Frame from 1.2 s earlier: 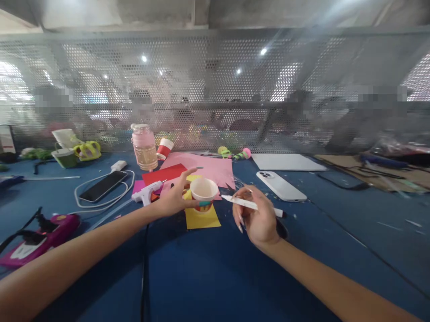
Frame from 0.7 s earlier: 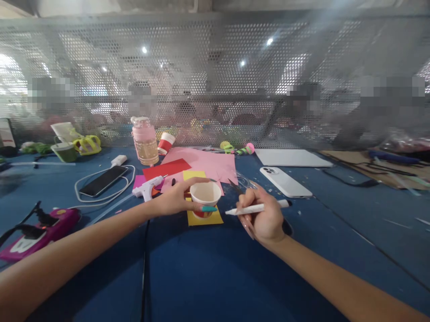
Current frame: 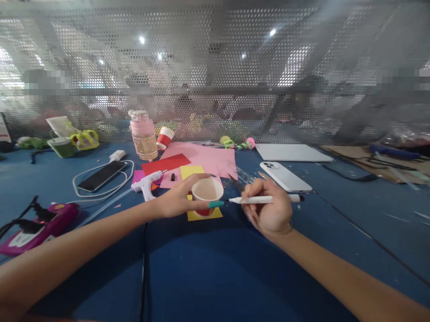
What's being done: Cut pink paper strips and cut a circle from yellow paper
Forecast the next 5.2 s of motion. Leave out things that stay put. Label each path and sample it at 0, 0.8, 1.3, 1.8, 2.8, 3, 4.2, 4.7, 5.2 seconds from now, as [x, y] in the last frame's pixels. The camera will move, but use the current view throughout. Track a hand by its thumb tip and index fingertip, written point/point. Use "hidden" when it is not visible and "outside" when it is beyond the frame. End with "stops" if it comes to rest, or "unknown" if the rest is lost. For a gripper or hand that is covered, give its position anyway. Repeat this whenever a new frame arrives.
white marker pen: [265, 199] [247, 213] [240, 220] [240, 220] [232, 229] [232, 230] [234, 232] [238, 221] [234, 207]
right hand: [269, 179]/[254, 198] [230, 198]/[237, 220] [223, 218]/[229, 229] [233, 211]/[229, 231] [221, 229]/[221, 239] [221, 231]/[218, 240] [219, 223]/[221, 239] [229, 208]/[227, 231] [224, 191]/[227, 212]

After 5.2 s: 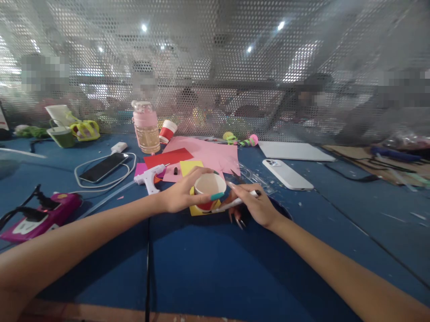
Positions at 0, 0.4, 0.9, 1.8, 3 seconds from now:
white marker pen: [238, 201] [238, 199] [234, 193] [229, 178] [229, 168]
right hand: [229, 185]/[230, 206] [229, 183]/[233, 202] [228, 177]/[227, 193] [222, 172]/[224, 183] [217, 170]/[217, 179]

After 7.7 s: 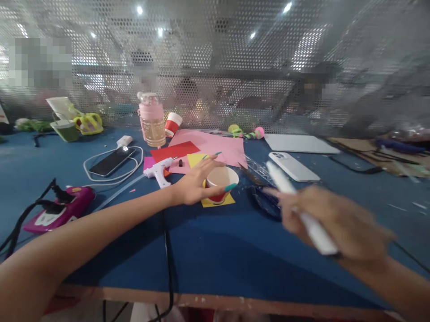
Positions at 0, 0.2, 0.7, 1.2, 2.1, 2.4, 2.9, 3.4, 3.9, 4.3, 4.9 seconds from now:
red and white paper cup: [220, 184] [219, 185] [218, 184] [219, 184] [219, 183] [219, 183] [220, 183] [219, 184] [220, 183] [221, 181] [174, 141]
white marker pen: [300, 206] [241, 259] [204, 225] [205, 222] [237, 234] [213, 224] [205, 223] [226, 230] [252, 209] [268, 187] [251, 182]
left hand: [227, 191]/[228, 169] [227, 191]/[227, 169] [226, 192]/[226, 170] [226, 193]/[227, 170] [225, 190]/[226, 169] [225, 192]/[227, 170] [226, 192]/[227, 171] [225, 192]/[228, 170] [227, 191]/[228, 169] [226, 187]/[227, 164] [184, 148]/[176, 125]
right hand: [273, 205]/[263, 198] [226, 254]/[224, 248] [197, 219]/[202, 221] [200, 218]/[205, 224] [225, 229]/[230, 233] [206, 218]/[209, 221] [200, 215]/[205, 221] [217, 222]/[227, 235] [243, 205]/[247, 218] [259, 181]/[256, 191] [245, 181]/[239, 182]

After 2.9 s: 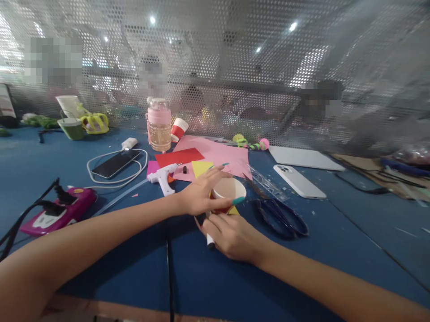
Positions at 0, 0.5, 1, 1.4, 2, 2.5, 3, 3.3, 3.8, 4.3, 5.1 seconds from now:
red and white paper cup: [228, 194] [227, 195] [227, 194] [227, 193] [181, 147] [170, 149] stops
white marker pen: [210, 234] [231, 244] [260, 224] [277, 202] [259, 195] [251, 190] [248, 197] [259, 193] [253, 187] [251, 192] [248, 204]
black marker cap: [185, 170] [185, 170] [185, 170] [185, 170] [185, 170] [195, 174] [206, 179] [212, 181] [217, 181] [219, 185] [220, 192]
left hand: [233, 204]/[235, 181] [233, 204]/[236, 181] [234, 203]/[235, 179] [233, 198]/[235, 174] [191, 154]/[184, 131] [189, 167]/[190, 165] [191, 185]/[200, 175] [199, 198]/[212, 184] [217, 178]/[212, 182] [224, 179]/[211, 185] [226, 185]/[215, 196]
right hand: [205, 226]/[209, 232] [223, 235]/[232, 249] [250, 220]/[255, 233] [268, 195]/[265, 206] [254, 193]/[248, 195] [248, 190]/[243, 191] [245, 195]/[239, 195] [259, 194]/[247, 190] [269, 182]/[254, 185] [263, 187]/[250, 192] [252, 207]/[238, 204]

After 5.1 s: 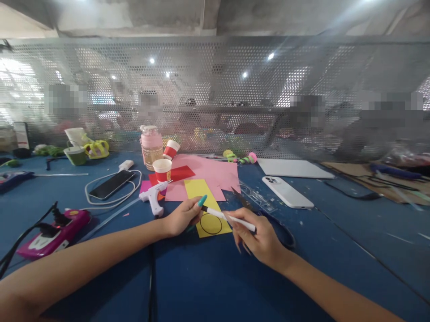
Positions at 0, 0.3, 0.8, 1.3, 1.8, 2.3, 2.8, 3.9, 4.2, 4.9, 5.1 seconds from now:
white marker pen: [230, 219] [232, 224] [227, 203] [231, 207] stops
black marker cap: [204, 208] [204, 211] [211, 195] [215, 195] stops
white hot glue gun: [153, 194] [153, 194] [153, 194] [152, 195] [170, 178] [187, 180] stops
left hand: [207, 201]/[201, 213] [206, 205]/[200, 216] [198, 195]/[196, 187] [153, 196]/[148, 198] [155, 181]/[156, 180] [164, 184]/[165, 194] [164, 188]/[166, 195] stops
right hand: [231, 221]/[222, 220] [233, 227]/[223, 224] [231, 202]/[229, 209] [162, 215]/[172, 210] [162, 195]/[167, 189] [181, 194]/[186, 185] [181, 203]/[188, 187] [183, 203]/[188, 189] [181, 203]/[186, 189] [184, 198]/[189, 187] [184, 200]/[190, 187]

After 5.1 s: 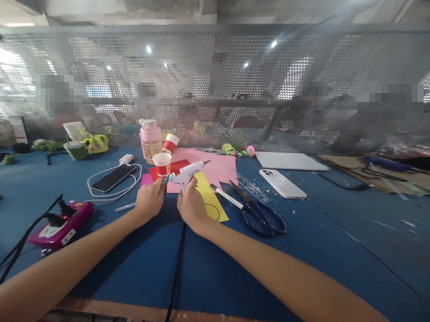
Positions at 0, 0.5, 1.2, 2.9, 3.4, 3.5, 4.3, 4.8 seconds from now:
white hot glue gun: [185, 174] [181, 170] [227, 147] [140, 180] stops
left hand: [162, 183]/[164, 189] [161, 178]/[163, 182] [169, 180]/[168, 176] outside/[188, 318] unknown
right hand: [183, 192]/[189, 180] [184, 188]/[188, 175] [219, 156]/[218, 156] [138, 186]/[146, 174] [148, 196]/[145, 185] [153, 192]/[145, 183] [190, 190]/[184, 182] [224, 194]/[225, 190]

